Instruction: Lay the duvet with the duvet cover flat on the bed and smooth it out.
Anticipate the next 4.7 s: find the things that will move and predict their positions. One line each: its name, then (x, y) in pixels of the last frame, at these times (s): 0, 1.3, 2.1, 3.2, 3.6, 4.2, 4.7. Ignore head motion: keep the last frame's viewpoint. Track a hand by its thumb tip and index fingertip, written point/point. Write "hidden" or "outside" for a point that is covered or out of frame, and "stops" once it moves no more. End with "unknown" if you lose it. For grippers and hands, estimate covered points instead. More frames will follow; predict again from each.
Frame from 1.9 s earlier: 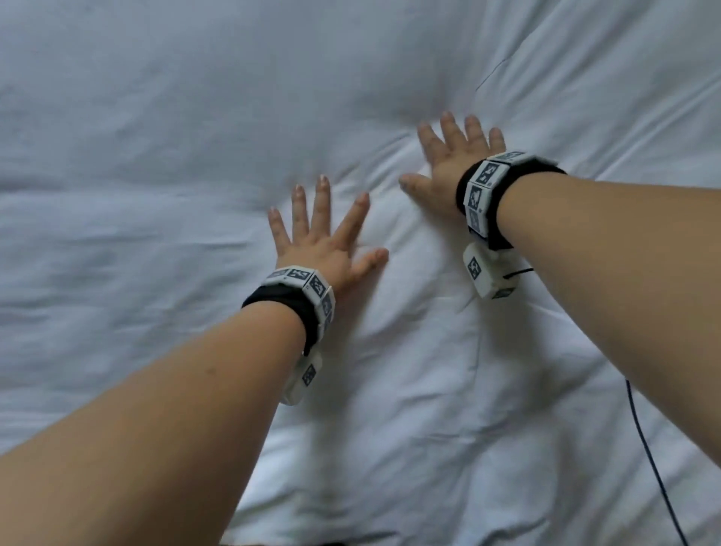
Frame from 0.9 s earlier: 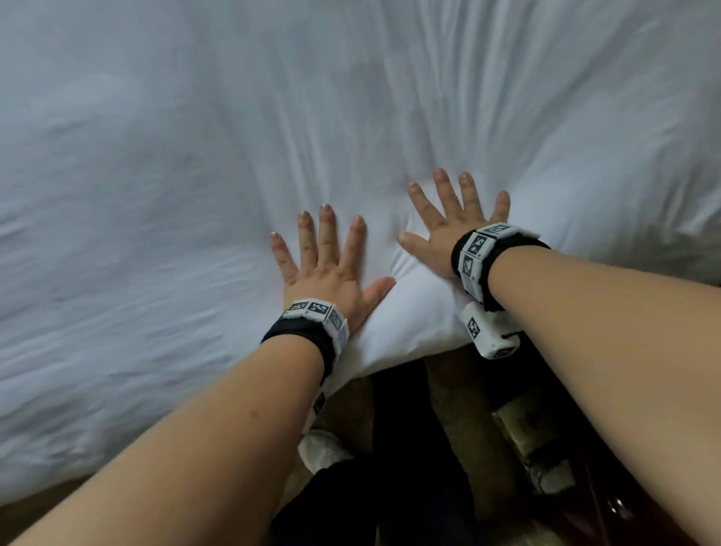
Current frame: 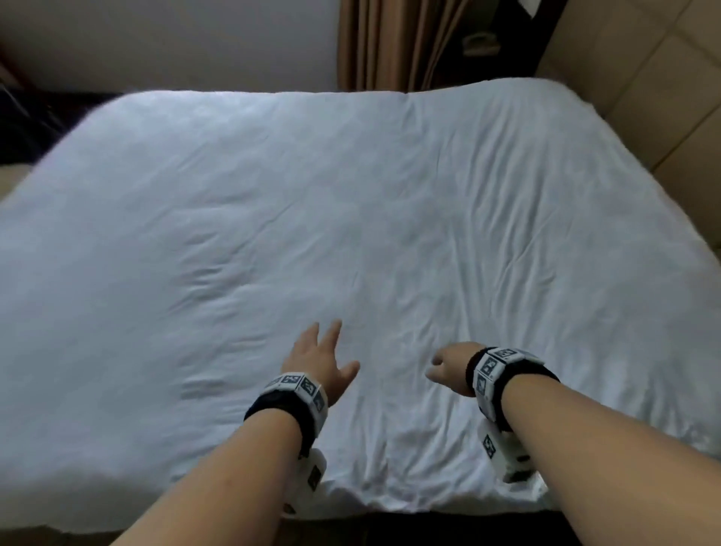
white checkered duvet: (349, 248) (360, 288) (307, 347) (265, 250) (262, 271) (230, 302) (191, 357)
left hand: (357, 361)/(337, 317) (357, 288)/(330, 268) outside/(328, 534) (248, 276)/(232, 254) (261, 278)/(245, 259) (222, 350)/(204, 332) (149, 531)/(128, 505)
right hand: (428, 370)/(441, 370) (376, 277)/(395, 255) outside/(397, 490) (278, 249)/(291, 241) (264, 254)/(273, 238) (225, 363)/(230, 331) outside

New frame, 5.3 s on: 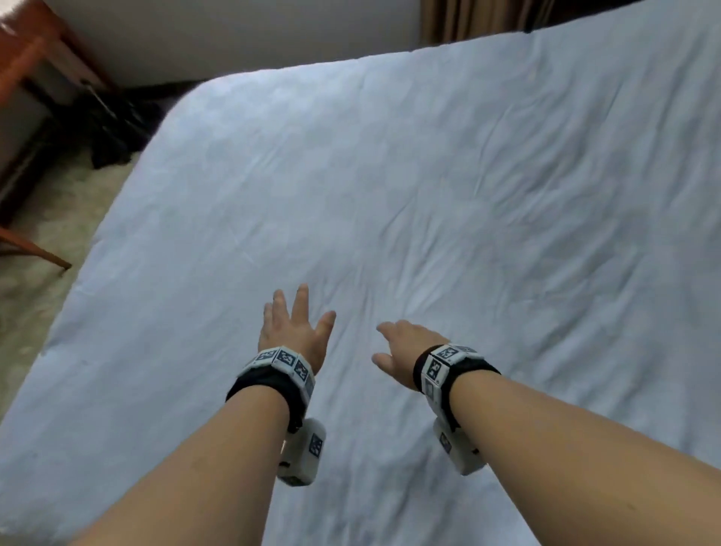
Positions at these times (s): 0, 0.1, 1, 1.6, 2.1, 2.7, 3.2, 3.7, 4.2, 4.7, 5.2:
white checkered duvet: (417, 236) (417, 236) (417, 236) (211, 293) (201, 377) (265, 409) (379, 438) (372, 335) (248, 306) (190, 331) (195, 345)
left hand: (330, 310)/(301, 283) (355, 282)/(329, 254) (300, 270)/(284, 243) (230, 323)/(218, 301) (192, 412)/(170, 395) (184, 492)/(157, 469) (412, 533)/(405, 473) (348, 431)/(346, 386) (148, 320)/(125, 299) (126, 336)/(112, 317) (120, 344)/(105, 327)
right hand: (375, 354)/(382, 331) (399, 320)/(410, 290) (332, 275)/(353, 244) (254, 338)/(269, 305) (228, 452)/(235, 408) outside (439, 527)/(479, 500) outside (258, 303)/(283, 271) (155, 339)/(175, 306) (154, 344)/(175, 312)

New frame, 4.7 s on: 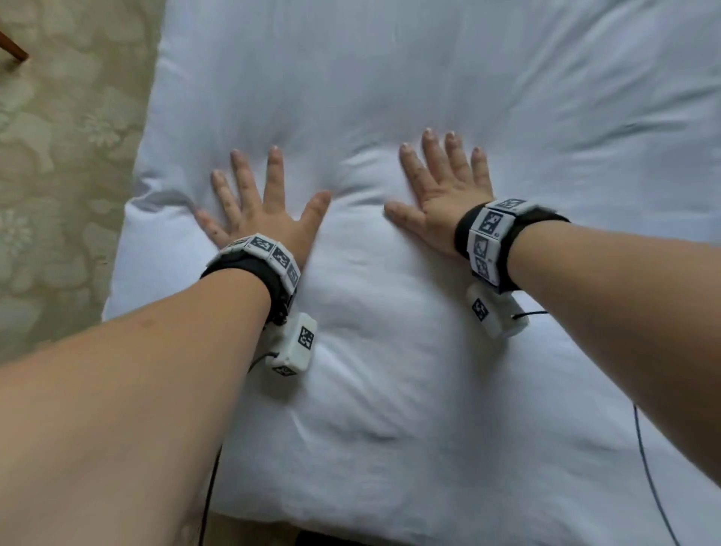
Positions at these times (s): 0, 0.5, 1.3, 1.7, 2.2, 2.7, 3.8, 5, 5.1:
white checkered duvet: (428, 203) (432, 228) (428, 327) (513, 283) (395, 210) (387, 272) outside stops
left hand: (325, 195)/(276, 152) (315, 208)/(263, 171) (217, 445)/(162, 431) (37, 445)/outside (256, 223)/(217, 187) (213, 336)/(163, 297) unknown
right hand: (387, 208)/(404, 149) (385, 219)/(399, 161) (305, 511)/(279, 441) outside (307, 226)/(330, 170) (253, 386)/(258, 317) unknown

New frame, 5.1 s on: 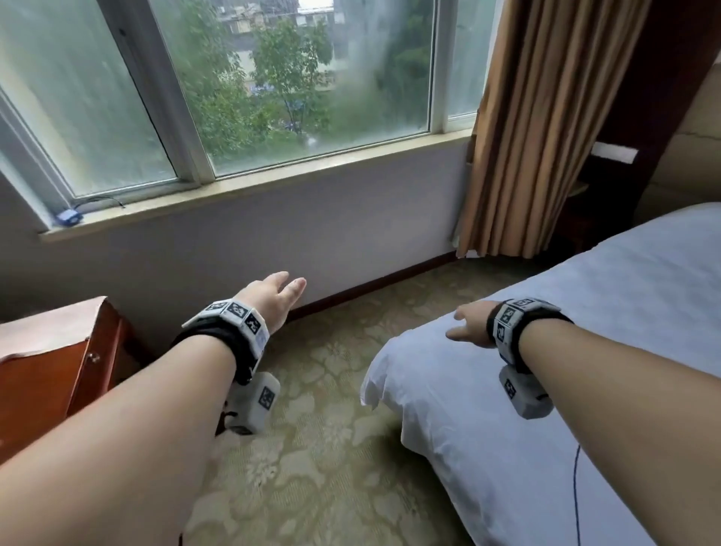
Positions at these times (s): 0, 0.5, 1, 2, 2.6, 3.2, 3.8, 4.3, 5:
white checkered duvet: (586, 326) (586, 326) (586, 326) (586, 326) (586, 326) (586, 326) (586, 326) outside (680, 291)
left hand: (302, 280)/(286, 273) (287, 177)/(282, 180) (370, 159)/(369, 159) (532, 133)/(539, 132) (644, 147)/(658, 146) outside outside (715, 292)/outside (621, 258)/(641, 261)
right hand: (445, 332)/(459, 319) (362, 219)/(378, 215) (417, 200)/(433, 203) (549, 166)/(566, 172) (663, 177)/(685, 187) (716, 243)/outside outside outside (624, 259)/(644, 268)

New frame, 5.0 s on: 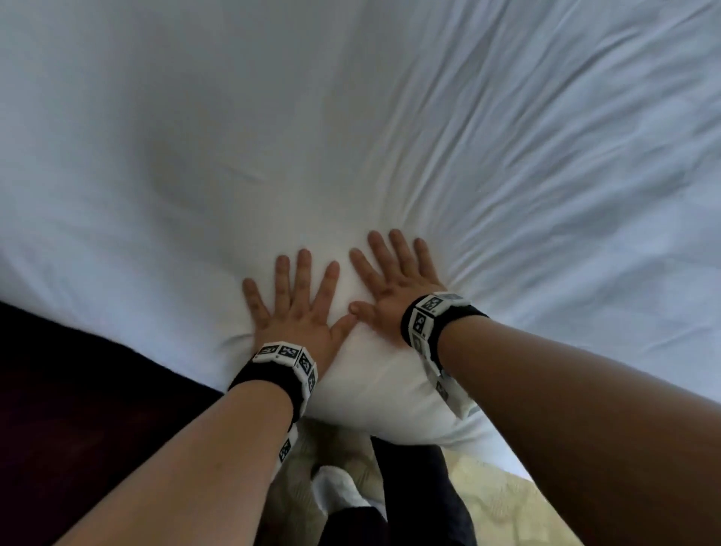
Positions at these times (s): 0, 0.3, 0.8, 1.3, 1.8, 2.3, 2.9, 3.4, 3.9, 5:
white checkered duvet: (394, 169) (423, 180) (540, 50) (532, 97) (535, 140) (639, 275) outside outside outside outside
left hand: (353, 312)/(330, 262) (339, 440)/(322, 375) (463, 176)/(432, 119) (570, 191)/(522, 152) (577, 255)/(522, 217) (625, 430)/(563, 388) outside/(597, 503) outside outside outside
right hand: (352, 302)/(356, 250) (364, 411)/(346, 364) (570, 146)/(556, 142) (566, 141)/(559, 101) (568, 211)/(565, 161) (601, 419)/(579, 362) outside/(664, 509) outside outside outside

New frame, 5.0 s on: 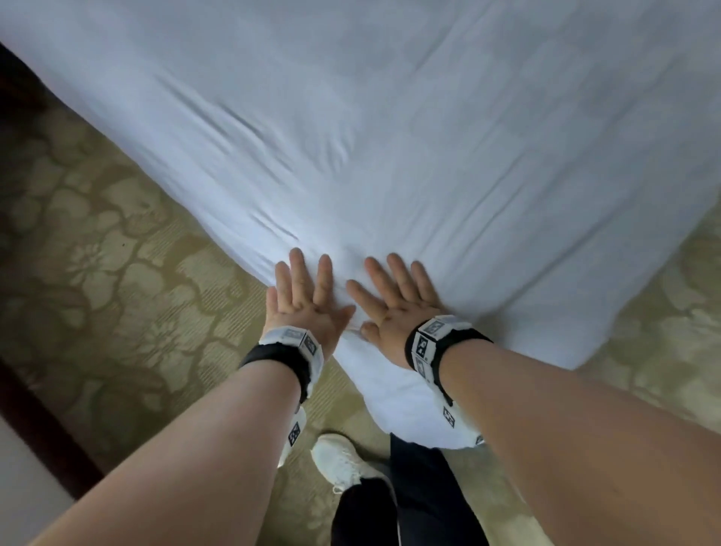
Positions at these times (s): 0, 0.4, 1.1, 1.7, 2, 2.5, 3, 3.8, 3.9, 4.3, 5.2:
white checkered duvet: (417, 158) (453, 18) (532, 71) (555, 184) (580, 140) (574, 61) outside outside outside outside (575, 49)
left hand: (352, 303)/(325, 254) (314, 355)/(296, 325) (483, 176)/(434, 152) (518, 340)/(470, 318) (547, 466)/(532, 441) (607, 165)/(556, 141) (651, 129)/(600, 110) outside/(689, 221) outside outside/(694, 47) (535, 241)/(485, 239)
right hand: (366, 322)/(354, 279) (422, 343)/(416, 339) (501, 148)/(481, 107) (525, 325)/(502, 277) (630, 429)/(589, 413) (599, 148)/(578, 112) (680, 114)/(655, 125) outside outside outside (569, 170)/(531, 149)

